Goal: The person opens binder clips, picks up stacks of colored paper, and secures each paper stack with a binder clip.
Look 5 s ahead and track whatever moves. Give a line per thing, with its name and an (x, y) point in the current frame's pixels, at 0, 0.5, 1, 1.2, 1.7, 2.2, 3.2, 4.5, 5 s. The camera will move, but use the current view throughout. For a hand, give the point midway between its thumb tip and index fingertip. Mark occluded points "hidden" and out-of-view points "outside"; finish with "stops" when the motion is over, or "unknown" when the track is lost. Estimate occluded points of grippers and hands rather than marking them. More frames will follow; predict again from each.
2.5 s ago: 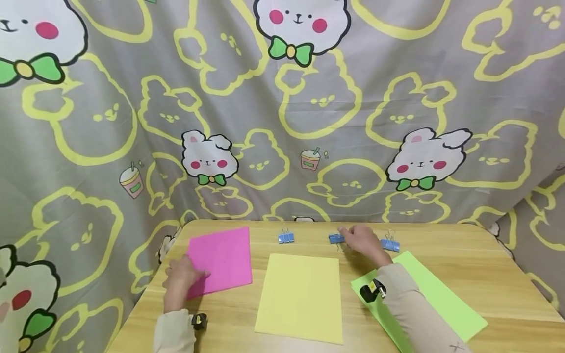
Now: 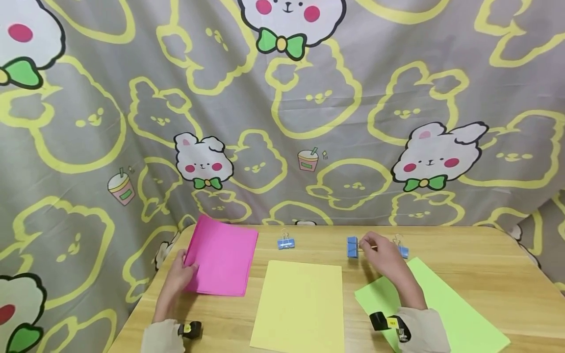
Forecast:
pink paper stack: (221, 257) (216, 253) (210, 244) (208, 244) (215, 270) (217, 275) (206, 246) (216, 254) (215, 233)
left hand: (193, 262) (192, 259) (181, 247) (176, 249) (187, 263) (189, 270) (170, 250) (189, 252) (188, 240)

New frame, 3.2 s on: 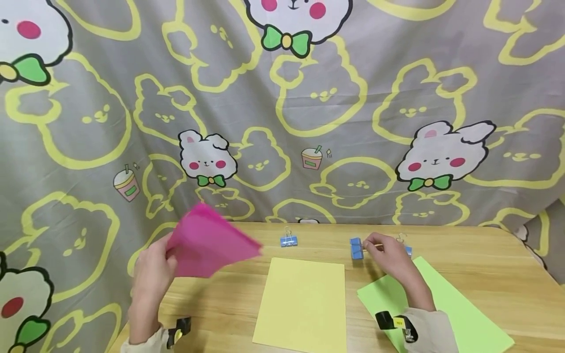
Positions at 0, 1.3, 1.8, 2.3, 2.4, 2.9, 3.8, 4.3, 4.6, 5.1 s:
pink paper stack: (209, 243) (220, 252) (218, 230) (216, 233) (215, 233) (219, 245) (223, 242) (238, 243) (248, 245) (260, 242)
left hand: (174, 247) (192, 249) (192, 237) (197, 249) (196, 250) (200, 252) (201, 252) (217, 251) (225, 252) (237, 247)

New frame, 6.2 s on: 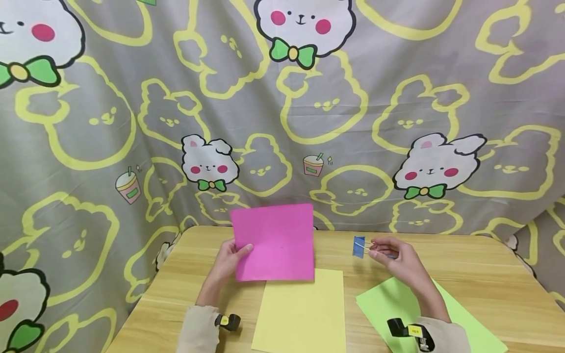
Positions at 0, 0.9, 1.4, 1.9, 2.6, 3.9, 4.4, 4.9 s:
pink paper stack: (275, 243) (289, 250) (291, 251) (294, 251) (300, 255) (306, 256) (306, 254) (311, 285)
blue binder clip: (358, 246) (354, 252) (351, 251) (349, 251) (347, 253) (343, 255) (342, 252) (341, 265)
left hand: (251, 247) (265, 251) (268, 252) (272, 252) (277, 254) (283, 258) (284, 259) (275, 264)
right hand: (373, 248) (368, 252) (365, 251) (363, 251) (361, 254) (356, 254) (357, 249) (353, 258)

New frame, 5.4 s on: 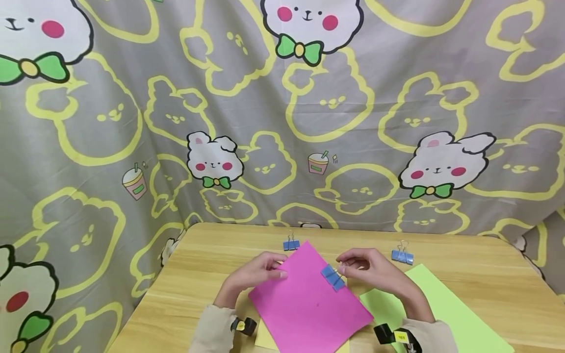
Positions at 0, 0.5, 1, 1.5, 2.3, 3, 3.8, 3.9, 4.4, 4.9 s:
pink paper stack: (310, 300) (276, 294) (235, 284) (217, 281) (219, 277) stops
blue binder clip: (334, 277) (304, 262) (260, 248) (239, 246) (236, 245) stops
blue binder clip: (291, 245) (291, 245) (291, 245) (291, 245) (290, 248) (318, 252) (370, 265) (376, 266) (387, 267) (391, 270)
left hand: (291, 274) (264, 261) (223, 256) (204, 262) unknown
right hand: (341, 266) (327, 257) (304, 245) (288, 239) (294, 244) (322, 247) (368, 251) (373, 250) (386, 252) (387, 257)

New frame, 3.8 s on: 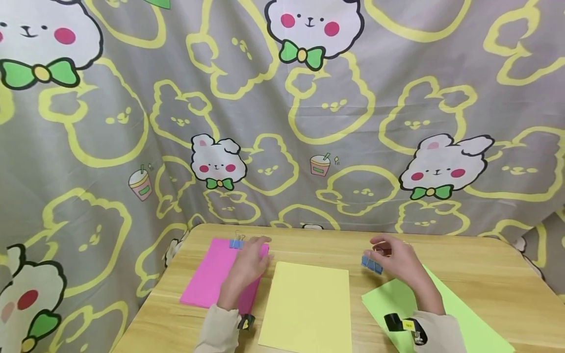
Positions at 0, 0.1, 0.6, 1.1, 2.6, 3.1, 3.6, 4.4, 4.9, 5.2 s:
yellow paper stack: (308, 307) (308, 307) (308, 307) (308, 307) (310, 311) (312, 307) (304, 283) (296, 268) (295, 269) (300, 278)
blue binder clip: (372, 264) (377, 266) (388, 266) (392, 269) (392, 274) stops
left hand: (271, 250) (278, 253) (302, 270) (310, 289) (303, 289) (300, 274) (278, 261) (270, 252) (267, 254) (273, 253)
right hand: (369, 251) (374, 250) (387, 252) (388, 257) stops

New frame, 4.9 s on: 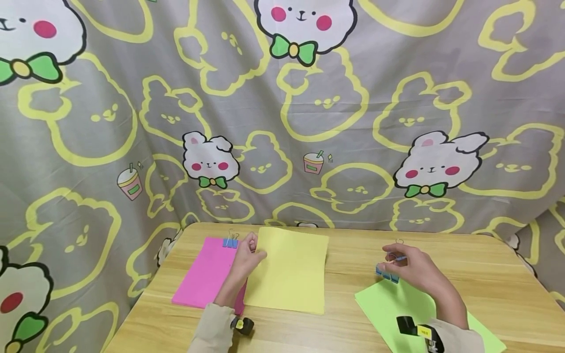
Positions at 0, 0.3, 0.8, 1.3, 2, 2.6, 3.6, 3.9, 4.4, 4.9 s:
yellow paper stack: (288, 269) (293, 277) (287, 240) (294, 250) (298, 248) (301, 253) (303, 253) (305, 256) (307, 262) (308, 261)
blue binder clip: (387, 275) (387, 274) (387, 274) (385, 273) (380, 266) (375, 262) (370, 252) (369, 251) (366, 256) (363, 257)
left hand: (260, 254) (266, 253) (258, 232) (268, 243) (270, 259) (271, 260) (281, 253) (282, 254) (283, 259) (284, 259)

